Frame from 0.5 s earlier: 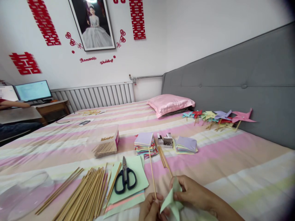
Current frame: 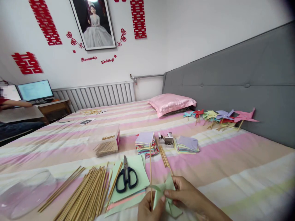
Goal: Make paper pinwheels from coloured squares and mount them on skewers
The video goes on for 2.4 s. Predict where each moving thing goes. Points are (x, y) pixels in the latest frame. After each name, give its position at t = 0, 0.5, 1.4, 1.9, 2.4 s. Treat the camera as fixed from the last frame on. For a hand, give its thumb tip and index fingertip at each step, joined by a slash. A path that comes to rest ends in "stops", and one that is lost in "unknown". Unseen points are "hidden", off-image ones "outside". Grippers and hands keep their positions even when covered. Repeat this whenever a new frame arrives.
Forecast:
left hand: (165, 196)/(164, 199) (164, 197)/(166, 199) (163, 198)/(165, 204) (164, 198)/(165, 202) (159, 193)/(165, 199)
right hand: (162, 192)/(166, 189) (162, 195)/(166, 191) (163, 200)/(165, 195) (165, 195)/(169, 195) (161, 193)/(163, 194)

